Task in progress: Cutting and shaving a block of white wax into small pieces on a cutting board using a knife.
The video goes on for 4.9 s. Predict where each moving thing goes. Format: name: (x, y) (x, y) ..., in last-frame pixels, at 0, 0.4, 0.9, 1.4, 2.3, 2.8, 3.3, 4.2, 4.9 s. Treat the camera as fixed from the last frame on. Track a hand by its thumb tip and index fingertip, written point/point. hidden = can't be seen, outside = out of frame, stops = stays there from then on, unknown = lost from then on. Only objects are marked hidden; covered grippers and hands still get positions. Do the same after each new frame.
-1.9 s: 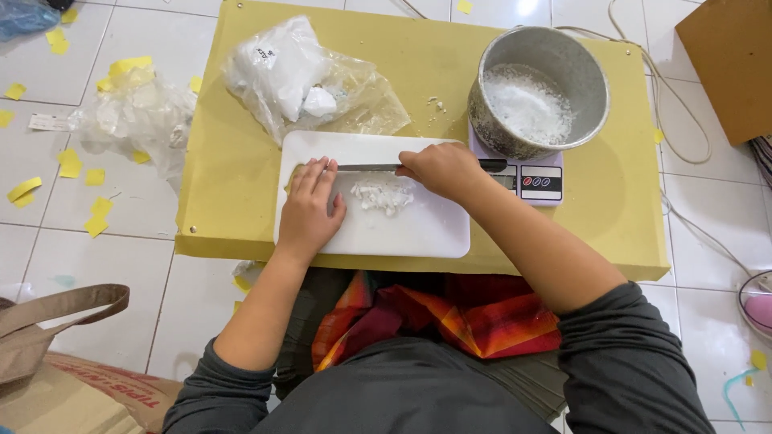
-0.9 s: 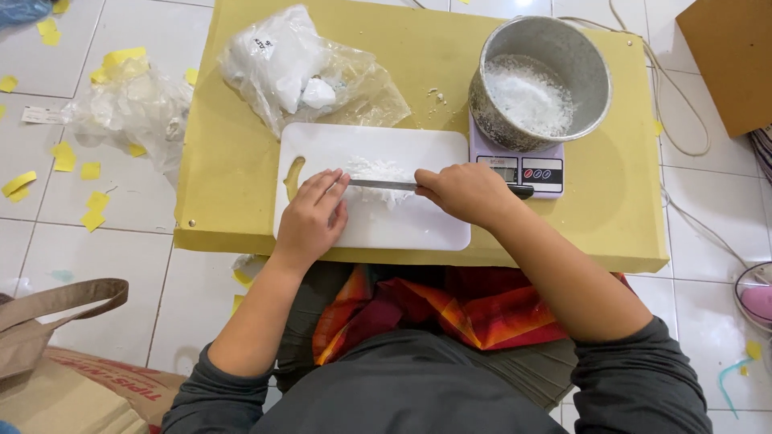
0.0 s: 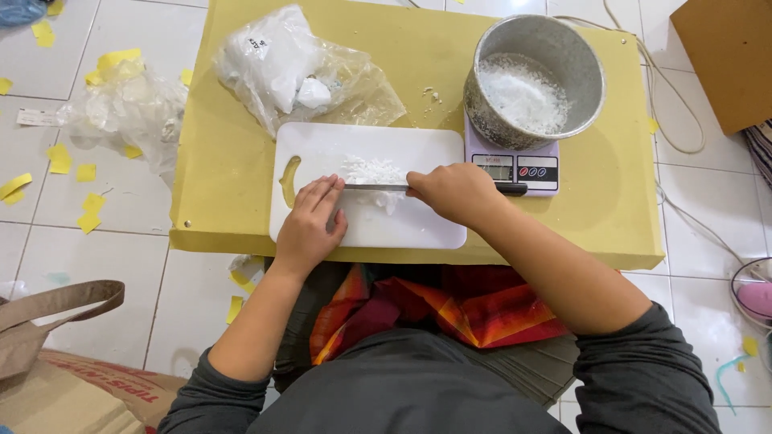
black-handled kitchen knife: (392, 187) (392, 198) (393, 196) (394, 189) (393, 186) (390, 177) (390, 179) (391, 184) (386, 171)
left hand: (340, 211)/(342, 185) (339, 209)/(344, 187) (334, 211)/(341, 190) (340, 201)/(346, 187) (339, 199)/(341, 179) (337, 198)/(339, 178) (340, 198)/(340, 175) (341, 197)/(340, 174) (334, 187)/(336, 164)
right hand: (418, 190)/(410, 180) (414, 206)/(414, 200) (412, 202)/(421, 197) (416, 193)/(414, 186) (414, 194)/(417, 189) (412, 182)/(415, 177) (410, 185)/(416, 184) (408, 189)/(422, 189) (405, 176)/(416, 175)

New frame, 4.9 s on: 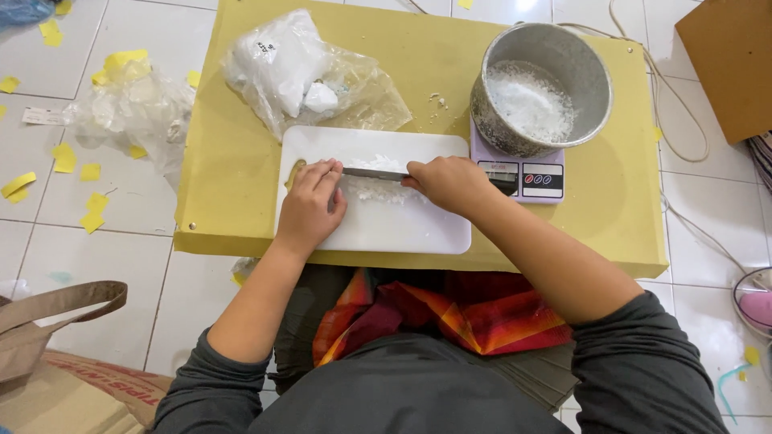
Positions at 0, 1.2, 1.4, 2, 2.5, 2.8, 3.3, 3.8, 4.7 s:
black-handled kitchen knife: (391, 176) (389, 181) (390, 180) (391, 173) (390, 175) (391, 183) (392, 172) (391, 170) (397, 160)
left hand: (339, 192)/(341, 168) (335, 201)/(336, 179) (336, 200)/(338, 180) (339, 193)/(340, 170) (337, 194)/(338, 170) (337, 194)/(341, 170) (340, 197)/(340, 172) (342, 196)/(340, 168) (343, 194)/(334, 150)
right hand: (410, 182)/(421, 180) (412, 184)/(414, 178) (411, 187)/(411, 182) (411, 176)/(415, 170) (410, 179)/(416, 176) (407, 189)/(421, 192) (412, 175)/(422, 171) (405, 177)/(419, 174) (424, 162)/(422, 154)

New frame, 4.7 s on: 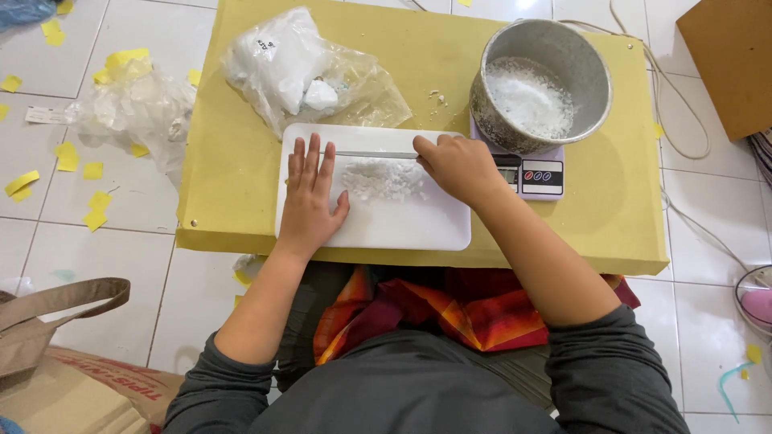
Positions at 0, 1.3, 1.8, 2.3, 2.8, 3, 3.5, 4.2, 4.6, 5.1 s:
black-handled kitchen knife: (398, 156) (399, 202) (401, 184) (398, 188) (400, 192) (401, 181) (400, 185) (398, 175) (401, 183) (394, 168)
left hand: (344, 189)/(335, 145) (340, 205)/(345, 194) (342, 197)/(345, 186) (342, 199)/(343, 187) (343, 199)/(346, 184) (346, 191)/(346, 174) (346, 193)/(346, 179) (346, 191)/(344, 177) (347, 192)/(349, 174) (341, 190)/(340, 166)
right hand: (425, 158)/(423, 150) (426, 209)/(424, 200) (431, 186)/(426, 179) (429, 190)/(418, 181) (424, 199)/(422, 193) (429, 186)/(425, 180) (428, 191)/(417, 184) (425, 178)/(418, 170) (422, 190)/(423, 187) (417, 170)/(410, 162)

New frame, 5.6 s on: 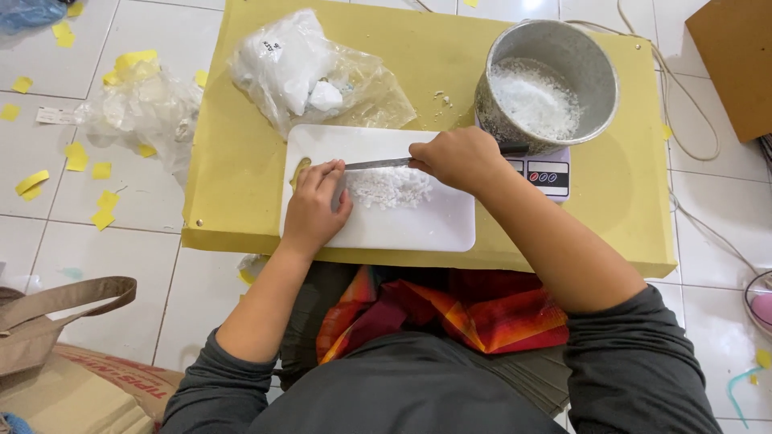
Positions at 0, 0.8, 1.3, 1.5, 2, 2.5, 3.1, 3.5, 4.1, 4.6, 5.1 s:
black-handled kitchen knife: (396, 162) (397, 178) (406, 197) (406, 197) (404, 205) (407, 177) (403, 181) (403, 180) (398, 186) (397, 180) (399, 168)
left hand: (345, 192)/(342, 168) (346, 193)/(345, 169) (350, 210)/(354, 196) (351, 213)/(355, 196) (348, 218)/(352, 201) (347, 193)/(350, 171) (350, 192)/(352, 176) (351, 194)/(351, 179) (347, 192)/(347, 177) (346, 193)/(347, 178) (343, 192)/(348, 165)
right hand: (417, 162)/(413, 154) (418, 183)/(418, 179) (430, 200)/(424, 191) (429, 203)/(426, 195) (426, 210)/(421, 200) (431, 181)/(425, 173) (425, 187)/(419, 179) (426, 182)/(419, 173) (419, 193)/(416, 186) (416, 185)/(415, 176) (420, 173)/(419, 164)

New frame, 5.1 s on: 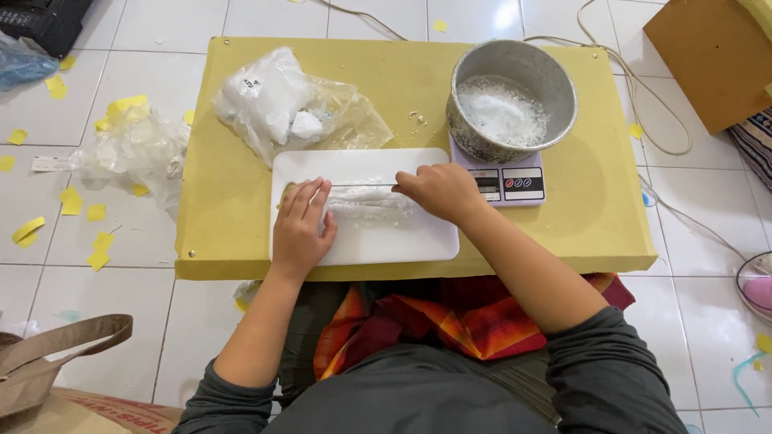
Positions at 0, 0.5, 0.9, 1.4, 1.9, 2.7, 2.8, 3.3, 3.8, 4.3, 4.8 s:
black-handled kitchen knife: (380, 184) (383, 192) (382, 197) (381, 190) (385, 201) (375, 176) (375, 181) (380, 187) (379, 192) (373, 193) (371, 186)
left hand: (329, 212)/(331, 186) (336, 213)/(334, 193) (337, 214)/(335, 199) (337, 215)/(333, 198) (340, 218)/(337, 201) (343, 209)/(328, 176) (343, 210)/(328, 179) (337, 209)/(332, 185) (336, 210)/(333, 188) (329, 209)/(326, 189) (329, 210)/(326, 190)
right hand: (401, 188)/(399, 179) (406, 192)/(399, 185) (404, 198)/(396, 189) (401, 189)/(396, 181) (404, 204)/(406, 197) (394, 175)/(403, 173) (393, 181)/(398, 177) (402, 188)/(404, 186) (398, 197)/(402, 194) (391, 198)/(394, 192) (390, 186)/(392, 179)

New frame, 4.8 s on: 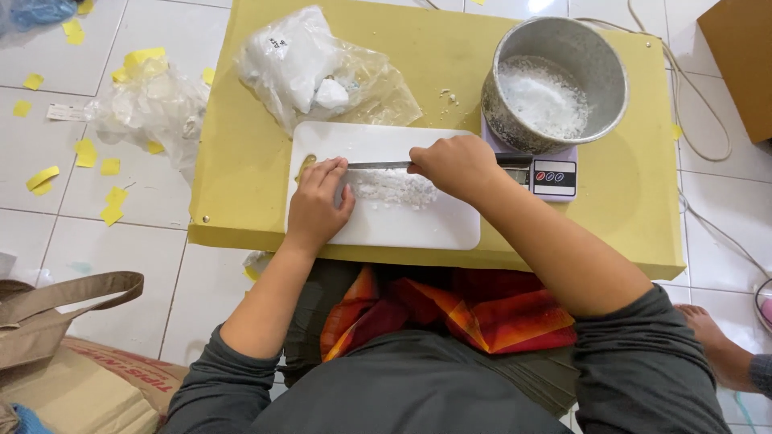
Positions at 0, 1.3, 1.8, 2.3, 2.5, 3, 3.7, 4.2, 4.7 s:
black-handled kitchen knife: (394, 165) (392, 157) (393, 160) (401, 168) (410, 183) (406, 191) (405, 206) (411, 179) (410, 174)
pile of white wax shavings: (393, 187) (393, 187) (393, 187) (393, 187) (393, 187) (393, 187) (393, 187) (392, 166) (392, 169)
left hand: (348, 186)/(347, 165) (348, 188)/(344, 158) (348, 186)/(344, 159) (345, 186)/(346, 163) (347, 198)/(355, 176) (353, 202)/(357, 184) (348, 217)/(356, 202) (355, 196)/(359, 175) (355, 181)/(359, 166)
right hand: (414, 167)/(416, 160) (413, 160)/(414, 151) (412, 163)/(417, 158) (420, 176)/(429, 168) (438, 188)/(434, 177) (435, 198)/(426, 188) (434, 208)/(426, 201) (436, 180)/(431, 174) (433, 178)/(430, 175)

